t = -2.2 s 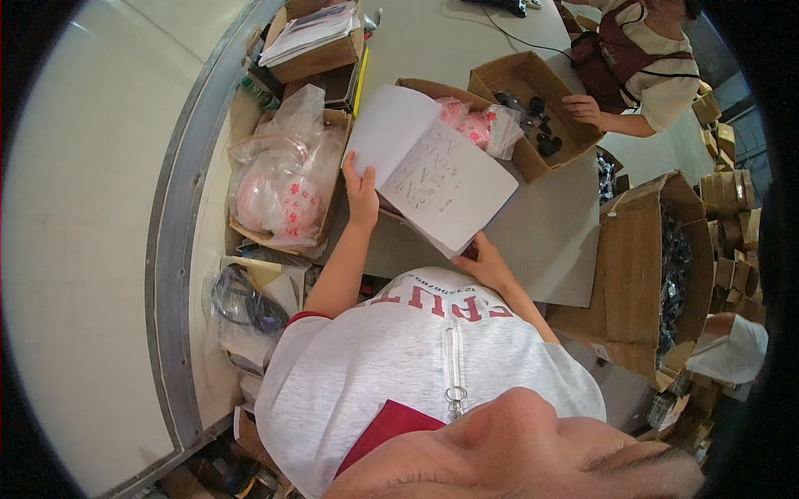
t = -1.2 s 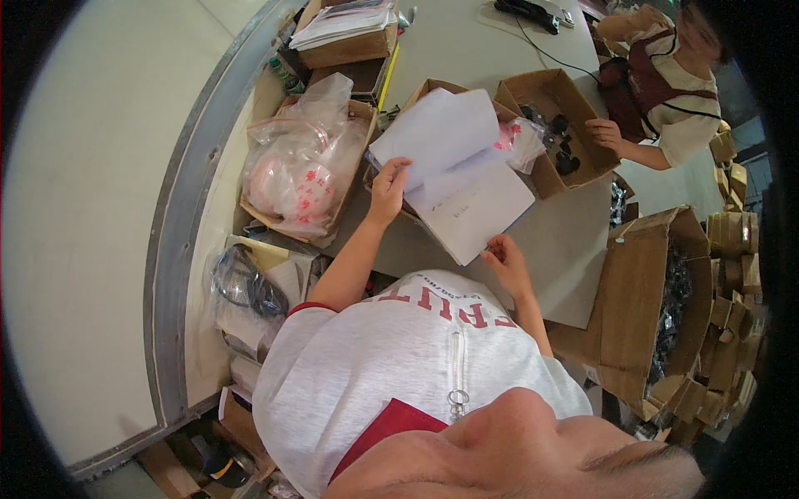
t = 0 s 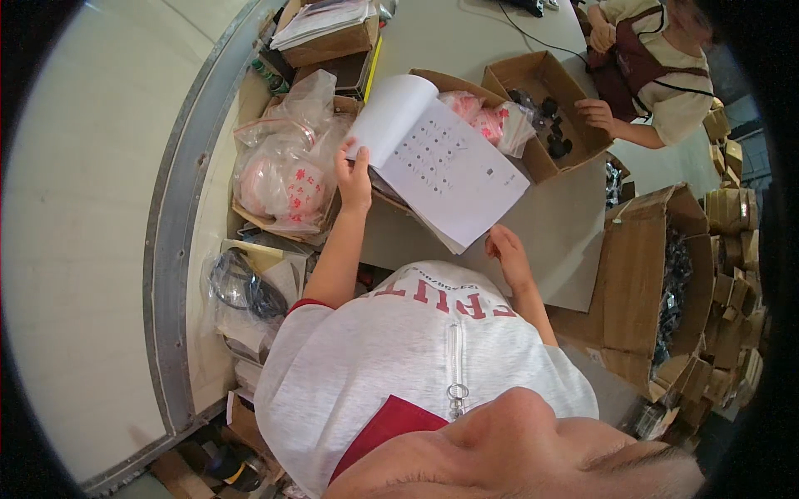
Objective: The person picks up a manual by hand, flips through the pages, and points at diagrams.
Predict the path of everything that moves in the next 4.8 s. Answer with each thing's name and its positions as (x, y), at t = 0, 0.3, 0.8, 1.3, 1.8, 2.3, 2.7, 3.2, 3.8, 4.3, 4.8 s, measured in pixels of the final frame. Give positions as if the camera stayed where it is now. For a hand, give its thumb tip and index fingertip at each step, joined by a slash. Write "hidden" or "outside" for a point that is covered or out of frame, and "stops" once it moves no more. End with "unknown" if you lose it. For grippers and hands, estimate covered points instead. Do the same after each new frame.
left hand: (362, 151)/(358, 142) (370, 158)/(344, 140) (445, 237)/(449, 228) (443, 226)/(444, 221) (442, 218)/(438, 214) (438, 213)/(431, 208) (321, 154)/(317, 154) (456, 252)/(458, 231) (421, 196)/(409, 172) (426, 190)/(412, 173) (370, 160)/(366, 162)
right hand: (489, 232)/(484, 235) (483, 233)/(482, 241) (481, 229)/(482, 238) (502, 217)/(483, 237) (484, 228)/(480, 238) (481, 229)/(478, 237) (480, 229)/(478, 239) (488, 229)/(484, 242) (476, 237)/(472, 230) stops

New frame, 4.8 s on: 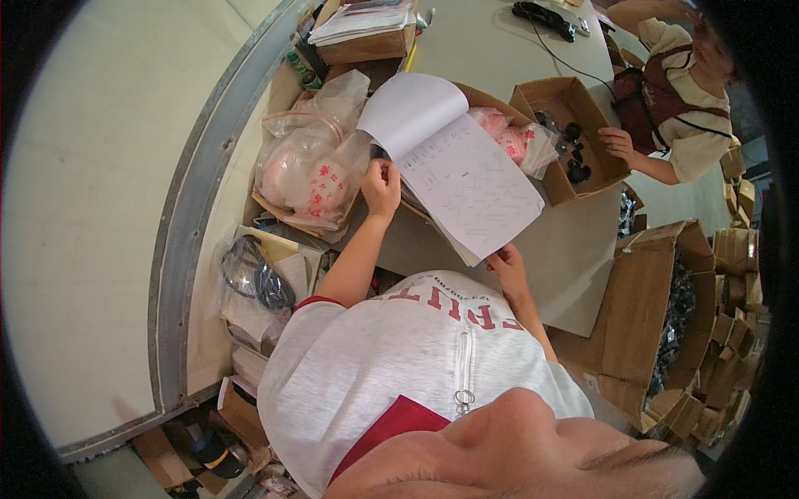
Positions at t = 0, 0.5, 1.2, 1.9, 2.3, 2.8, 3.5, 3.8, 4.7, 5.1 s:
right hand: (488, 251)/(486, 244) (489, 251)/(485, 244) (511, 243)/(503, 251) (497, 244)/(490, 244) (495, 246)/(488, 239) (493, 246)/(486, 240) (490, 246)/(484, 242) (491, 246)/(486, 242) (534, 264)/(545, 252) (532, 263)/(542, 251)

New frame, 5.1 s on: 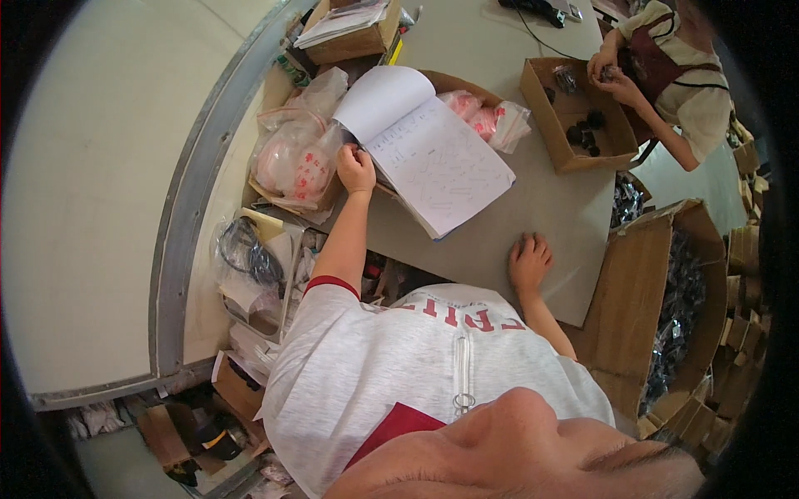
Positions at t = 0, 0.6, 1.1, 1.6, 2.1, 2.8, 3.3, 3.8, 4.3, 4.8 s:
left hand: (360, 150)/(355, 146) (367, 151)/(363, 147) (370, 151)/(365, 149) (371, 149)/(364, 148) (373, 147)/(369, 152) (373, 148)/(367, 149) (373, 150)/(368, 151) (358, 154)/(358, 155) (347, 365)/(412, 373) (365, 365)/(419, 370)
right hand: (518, 248)/(529, 235) (534, 248)/(547, 237) (577, 245)/(596, 249) stops

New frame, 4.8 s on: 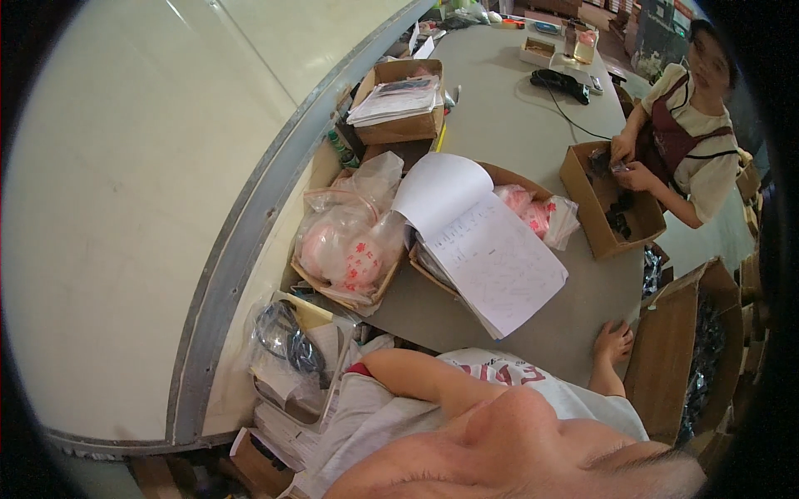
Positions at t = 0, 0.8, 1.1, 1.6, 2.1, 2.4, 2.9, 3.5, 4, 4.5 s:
left hand: (489, 477)/(530, 471) (472, 477)/(497, 467) (468, 471)/(487, 458) (501, 478)/(507, 460) (503, 478)/(505, 458) (490, 480)/(499, 459) (497, 474)/(505, 459) (491, 486)/(499, 474) (488, 465)/(494, 446) (415, 223)/(414, 218)

